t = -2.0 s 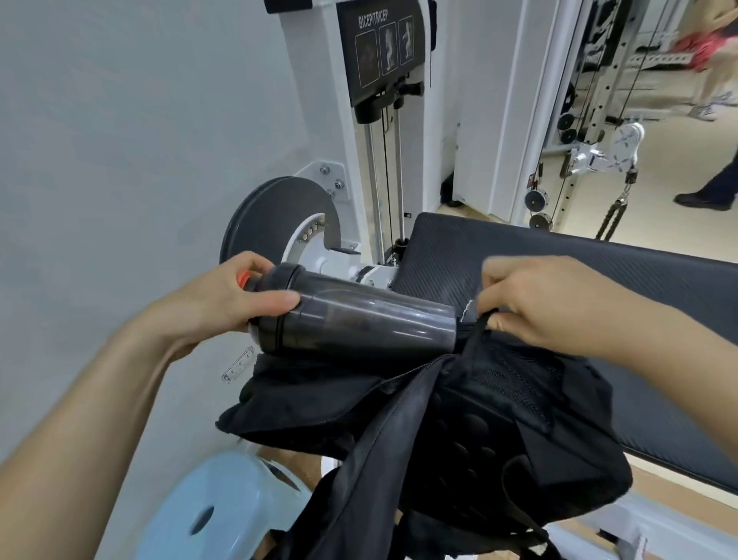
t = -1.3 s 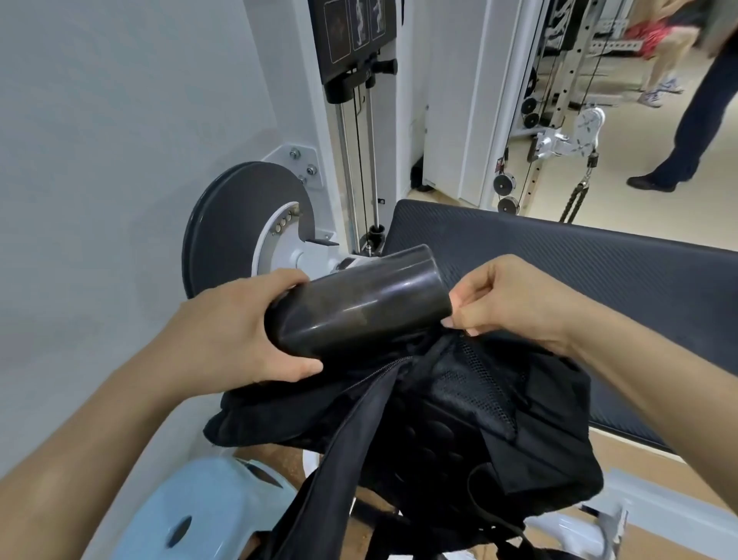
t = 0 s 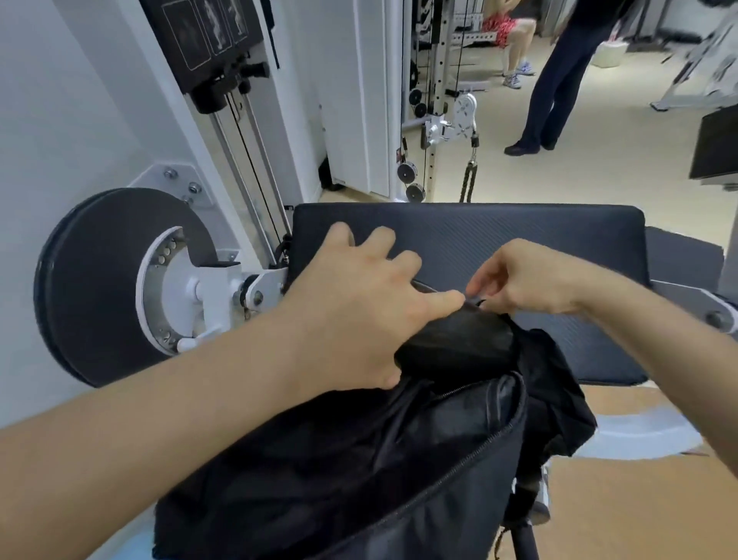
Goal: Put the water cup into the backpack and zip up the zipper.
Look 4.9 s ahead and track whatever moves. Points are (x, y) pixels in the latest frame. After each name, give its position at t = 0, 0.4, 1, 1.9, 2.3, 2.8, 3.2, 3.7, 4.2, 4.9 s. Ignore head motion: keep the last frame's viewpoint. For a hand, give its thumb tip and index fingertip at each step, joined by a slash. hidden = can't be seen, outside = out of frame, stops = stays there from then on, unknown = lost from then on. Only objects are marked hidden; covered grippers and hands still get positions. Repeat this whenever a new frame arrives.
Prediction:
dark shaker bottle with orange cap: (436, 344) (468, 337) (470, 301) (437, 294) (458, 260) (429, 296) (417, 299) (428, 311) (440, 325) (470, 331)
black Adidas backpack: (381, 456) (401, 441) (414, 435) (458, 456) (432, 421) (400, 426) (403, 421) (394, 417) (398, 414) (408, 416)
left hand: (405, 363)/(463, 282) (414, 351)/(473, 282) (452, 319)/(505, 246) (550, 371)/(528, 343) (426, 341)/(486, 332) (414, 361)/(442, 243) (400, 359)/(429, 263) (466, 353)/(437, 276) (427, 356)/(454, 290) (474, 371)/(502, 292)
right hand: (483, 310)/(469, 305) (494, 297)/(500, 309) (494, 324)/(463, 265) (478, 340)/(443, 276) (487, 322)/(462, 239) (465, 328)/(428, 266) (483, 343)/(479, 340) (509, 347)/(503, 343) (526, 328)/(522, 324) (498, 295)/(502, 302)

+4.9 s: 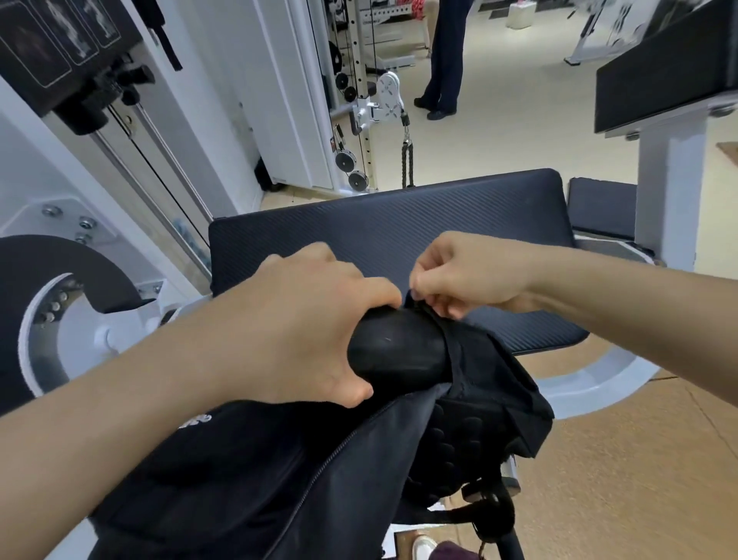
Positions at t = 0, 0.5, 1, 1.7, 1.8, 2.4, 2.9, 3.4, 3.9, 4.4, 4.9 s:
dark shaker bottle with orange cap: (381, 346) (347, 326) (361, 307) (408, 299) (410, 298) (379, 287) (343, 268) (335, 268) (373, 261) outside (106, 502)
black Adidas backpack: (334, 450) (316, 436) (301, 427) (329, 427) (330, 427) (315, 439) (300, 461) (352, 460) (389, 454) (273, 397) (296, 389)
left hand: (388, 392)/(410, 296) (347, 308)/(371, 208) (339, 369)/(360, 232) (403, 351)/(401, 228) (407, 342)/(398, 225) (328, 317)/(327, 215) (168, 425)/(218, 369) (323, 388)/(391, 397) (335, 320)/(324, 286) (141, 129)/(122, 95) (216, 311)/(205, 305)
right hand: (416, 293)/(420, 301) (409, 258)/(411, 273) (391, 245)/(387, 255) (419, 245)/(412, 254) (423, 242)/(415, 252) (369, 390)/(355, 265) (307, 330)/(325, 242) (326, 309)/(313, 234) (531, 236)/(487, 221) (448, 296)/(565, 58) (311, 297)/(319, 235)

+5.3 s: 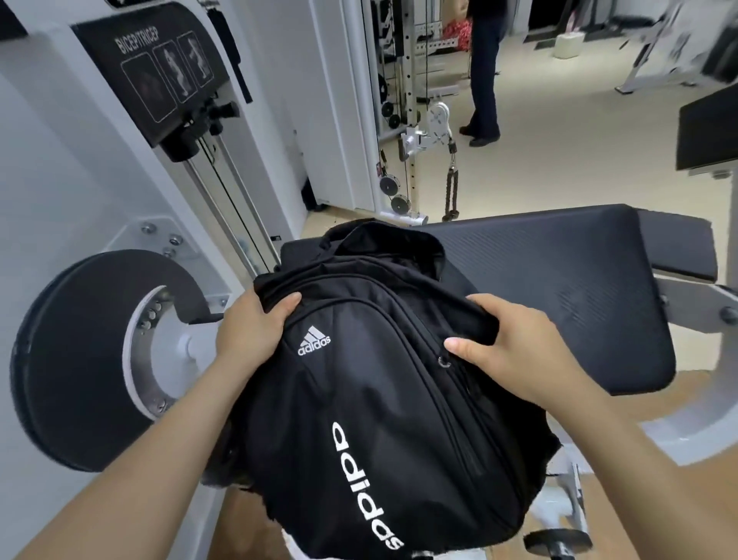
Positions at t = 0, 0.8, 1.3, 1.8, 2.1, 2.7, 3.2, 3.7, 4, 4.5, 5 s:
dark shaker bottle with orange cap: (224, 464) hidden hidden hidden hidden hidden hidden hidden (264, 487) (206, 534) outside
black Adidas backpack: (386, 393) (398, 440) (427, 422) (433, 432) (433, 428) (433, 436) (412, 435) (410, 417) (411, 421) (390, 438) (356, 451)
left hand: (294, 288)/(278, 286) (312, 341)/(295, 331) (456, 364)/(465, 369) (491, 379)/(473, 384) (530, 379)/(509, 372) (429, 299)/(419, 308) (421, 296)/(421, 306) (338, 284)/(329, 297) (344, 275)/(336, 293) (258, 328)/(254, 358) (228, 319)/(227, 337)
right hand: (445, 339)/(457, 300) (463, 362)/(467, 347) (522, 380)/(503, 344) (515, 397)/(496, 384) (509, 371)/(505, 363) (533, 402)/(531, 384) (422, 315)/(421, 307) (467, 312)/(447, 293) (359, 302)/(353, 295) (353, 265)/(328, 264) (286, 274)/(250, 251)

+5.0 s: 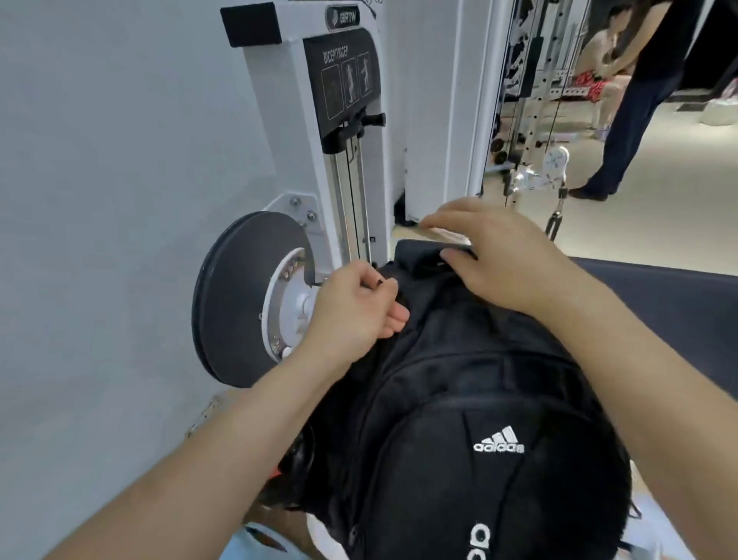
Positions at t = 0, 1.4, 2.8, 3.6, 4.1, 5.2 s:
dark shaker bottle with orange cap: (288, 471) (316, 454) (296, 527) hidden outside outside
black Adidas backpack: (473, 416) (471, 431) (471, 472) outside outside outside
left hand: (392, 276)/(389, 289) (347, 396)/(339, 397) (350, 405)/(341, 397) outside outside outside
right hand: (445, 253)/(419, 228) (393, 380)/(398, 370) (521, 446)/(530, 403) outside (33, 552)/(1, 551) (82, 515)/(87, 486)

